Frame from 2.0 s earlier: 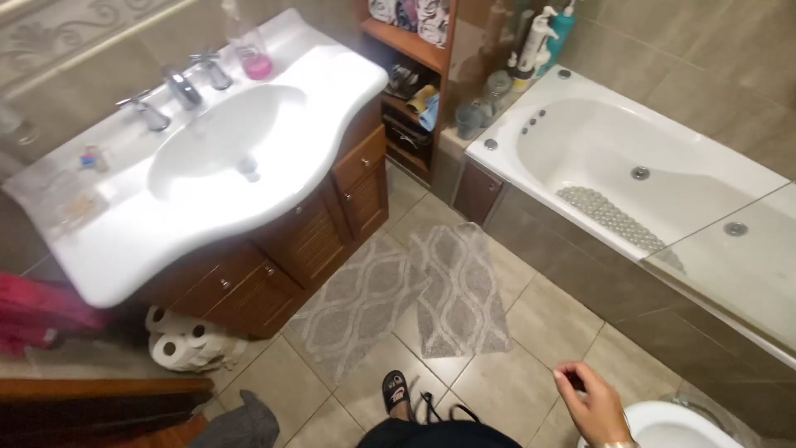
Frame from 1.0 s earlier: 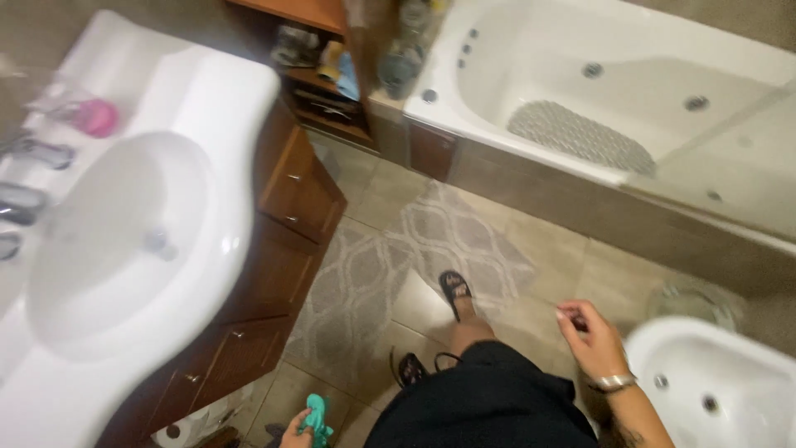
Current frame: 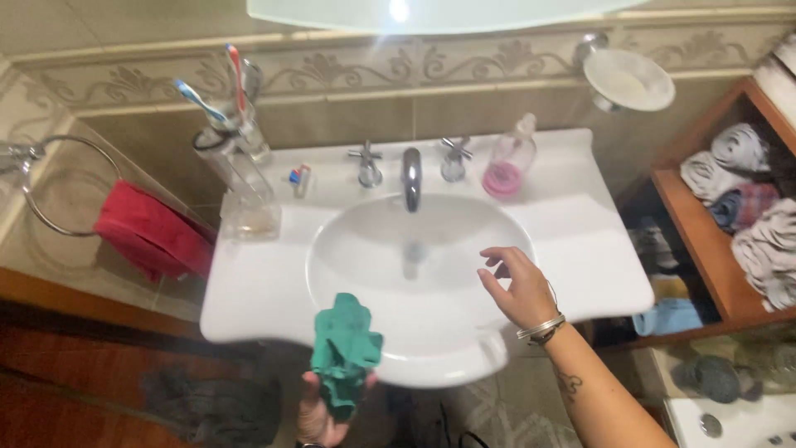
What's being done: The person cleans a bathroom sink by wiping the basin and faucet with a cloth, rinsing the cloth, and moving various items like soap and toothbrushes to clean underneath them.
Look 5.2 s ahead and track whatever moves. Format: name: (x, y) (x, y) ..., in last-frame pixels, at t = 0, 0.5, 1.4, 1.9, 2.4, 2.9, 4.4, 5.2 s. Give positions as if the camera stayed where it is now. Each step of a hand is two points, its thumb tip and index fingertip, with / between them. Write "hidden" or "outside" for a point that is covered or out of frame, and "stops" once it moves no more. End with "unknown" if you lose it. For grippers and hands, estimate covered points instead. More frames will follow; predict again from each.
green cloth: (345, 352) (412, 257) (405, 236) (434, 248) (418, 238) (419, 253) (438, 249) (380, 234)
left hand: (307, 376)/(340, 344) (401, 231)/(400, 233) (438, 237)/(436, 231) (431, 222)/(424, 237) (414, 230)/(422, 218) (415, 236)/(423, 218) (405, 243)/(410, 236) (381, 231)/(377, 233)
right hand: (483, 273)/(484, 258) (445, 158)/(459, 141) (453, 179)/(444, 165) (457, 175)/(447, 165) (429, 226)/(425, 198) (430, 241)/(428, 216) (448, 213)/(444, 217) (393, 249)/(395, 229)

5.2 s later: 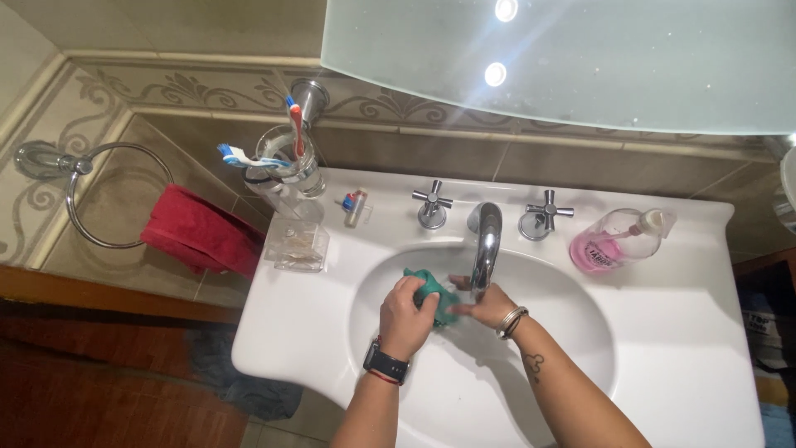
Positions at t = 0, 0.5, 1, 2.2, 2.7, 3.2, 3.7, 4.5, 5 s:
green cloth: (432, 296) (445, 305) (445, 305) (445, 305) (445, 305) (445, 305) (445, 305) (468, 311) (482, 320)
red and blue toothbrushes: (277, 147) (277, 147) (281, 135) (411, 305) (356, 306) (294, 310) (289, 317) stops
clear glass tumbler: (292, 162) (292, 162) (295, 161) (466, 300) (465, 302) (466, 307) (494, 343) (502, 314) (497, 324)
left hand: (433, 294)/(428, 293) (427, 289)/(416, 273) (323, 148)/(261, 119) (432, 281)/(444, 284) (354, 318)/(352, 315) (312, 315)/(288, 289) (368, 307)/(369, 301) (467, 303)/(468, 290) (484, 351)/(497, 331)
right hand: (444, 309)/(449, 279) (462, 295)/(473, 295) (458, 297)/(466, 299) (450, 313)/(466, 283) (449, 314)/(469, 299) (448, 321)/(464, 290) (487, 320)/(484, 330) (490, 330)/(490, 292) (493, 347)/(487, 333)

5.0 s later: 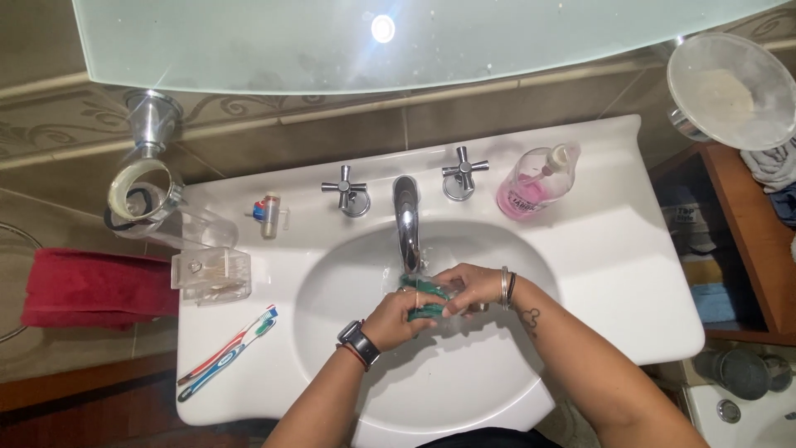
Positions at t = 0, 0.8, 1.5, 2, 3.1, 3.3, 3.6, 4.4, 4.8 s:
green cloth: (424, 299) (426, 319) (425, 293) (432, 296) (428, 288) (392, 283) (429, 293) (423, 286) (429, 283)
clear glass tumbler: (445, 294) (456, 266) (450, 264) (445, 264) (440, 266) (435, 263) (440, 260) (448, 277) (453, 266)
left hand: (438, 324)/(446, 301) (418, 299)/(406, 290) (457, 321)/(451, 267) (430, 317)/(437, 266) (425, 309)/(439, 263) (428, 306)/(445, 271) (429, 312)/(435, 267) (418, 299)/(400, 291) (440, 302)/(438, 302)
right hand: (445, 319)/(438, 305) (448, 259)/(452, 252) (439, 263)/(438, 255) (432, 253)/(431, 254) (440, 241)/(439, 245) (428, 239)/(431, 248) (431, 244)/(431, 248) (444, 254)/(445, 262) (443, 249)/(443, 257)

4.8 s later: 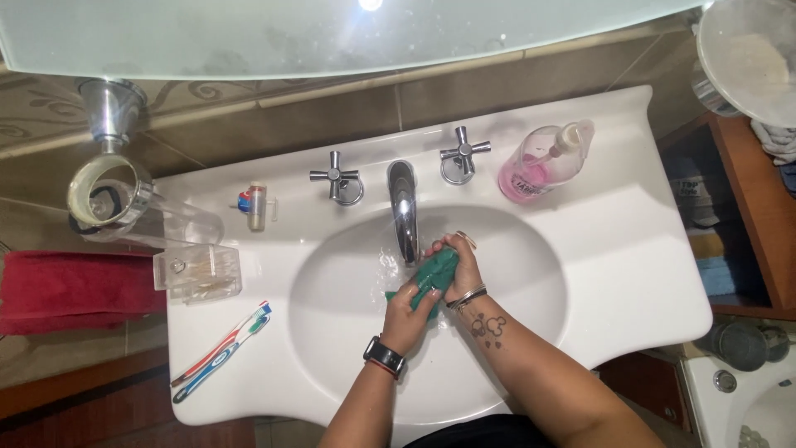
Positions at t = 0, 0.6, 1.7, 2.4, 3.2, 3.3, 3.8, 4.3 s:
green cloth: (432, 277) (438, 288) (378, 305) (379, 315) stops
clear glass tumbler: (454, 251) (449, 247) (463, 259) (419, 262) (434, 269) (440, 271) (434, 267) (434, 261)
left hand: (441, 290)/(439, 289) (438, 290)/(441, 256) (403, 326)/(399, 288) (434, 278)/(405, 245) (437, 281)/(447, 270) (445, 294)/(453, 256) (436, 295)/(452, 254) (443, 281)/(446, 260)
right hand: (443, 234)/(443, 242) (436, 237)/(437, 243) (482, 228)/(476, 239) (429, 243)/(413, 261) (446, 249)/(446, 252) (448, 247)/(447, 255) (446, 238)/(443, 252) (442, 233)/(441, 248)

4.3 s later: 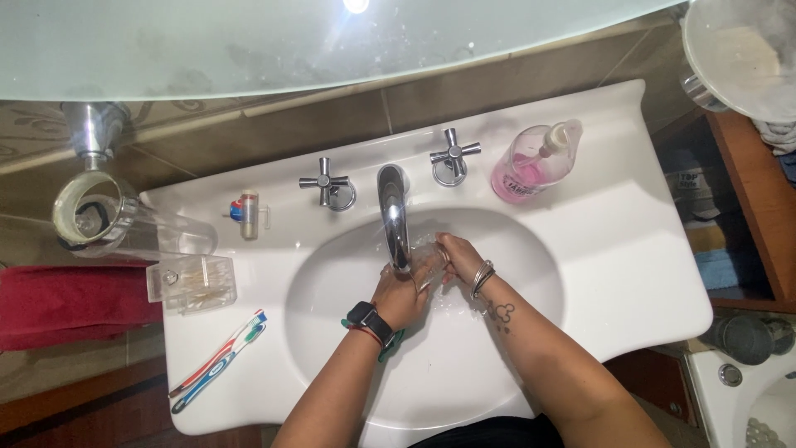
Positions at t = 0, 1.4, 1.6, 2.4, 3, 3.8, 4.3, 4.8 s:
green cloth: (379, 339) (379, 339) (379, 339) (368, 327) (383, 328) stops
red and blue toothbrushes: (219, 362) (219, 362) (219, 362) (219, 362) (229, 347) (402, 330) (514, 281) (592, 192)
clear glass tumbler: (427, 264) (426, 270) (421, 269) (480, 315) (478, 316) (461, 303) (603, 279) (625, 253)
left hand: (435, 284)/(438, 263) (437, 284)/(433, 246) (412, 293)/(439, 262) (413, 337)/(418, 330) (226, 352)/(223, 350) (416, 322)/(423, 317) (535, 286)/(513, 280) (595, 199)/(576, 191)
right hand: (435, 235)/(435, 250) (435, 235)/(433, 245) (436, 243)/(440, 258) (487, 320)/(500, 290) (482, 316)/(498, 293) (485, 304)/(473, 306) (605, 281)/(624, 254) (625, 261)/(629, 231)

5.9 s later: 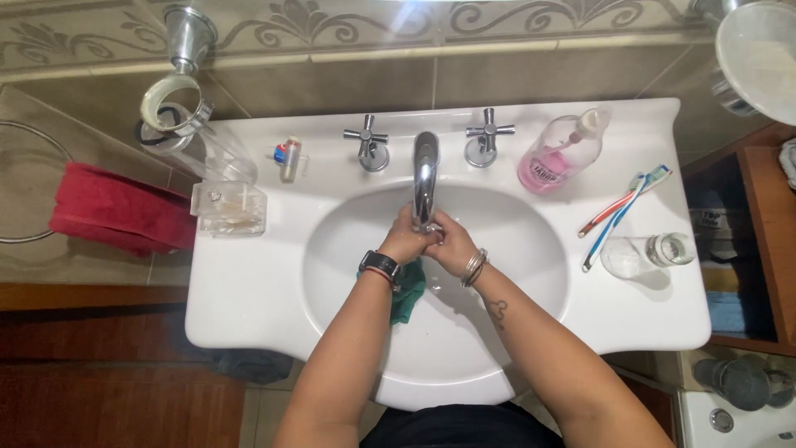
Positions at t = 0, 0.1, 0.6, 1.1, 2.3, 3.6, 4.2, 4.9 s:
green cloth: (407, 292) (407, 292) (407, 292) (427, 267) (417, 268) (436, 307) (381, 323) (209, 332)
left hand: (446, 237)/(428, 209) (431, 239)/(405, 209) (393, 298)/(396, 289) (430, 235)/(429, 224) (441, 273)/(447, 256) (449, 345)/(418, 282) (366, 332)/(355, 306) (141, 346)/(134, 338)
right hand: (415, 247)/(418, 211) (401, 249)/(399, 229) (399, 237)/(405, 233) (440, 244)/(436, 213) (394, 232)/(399, 218) (450, 298)/(444, 258) (404, 310)/(382, 259) (289, 291)/(288, 298)

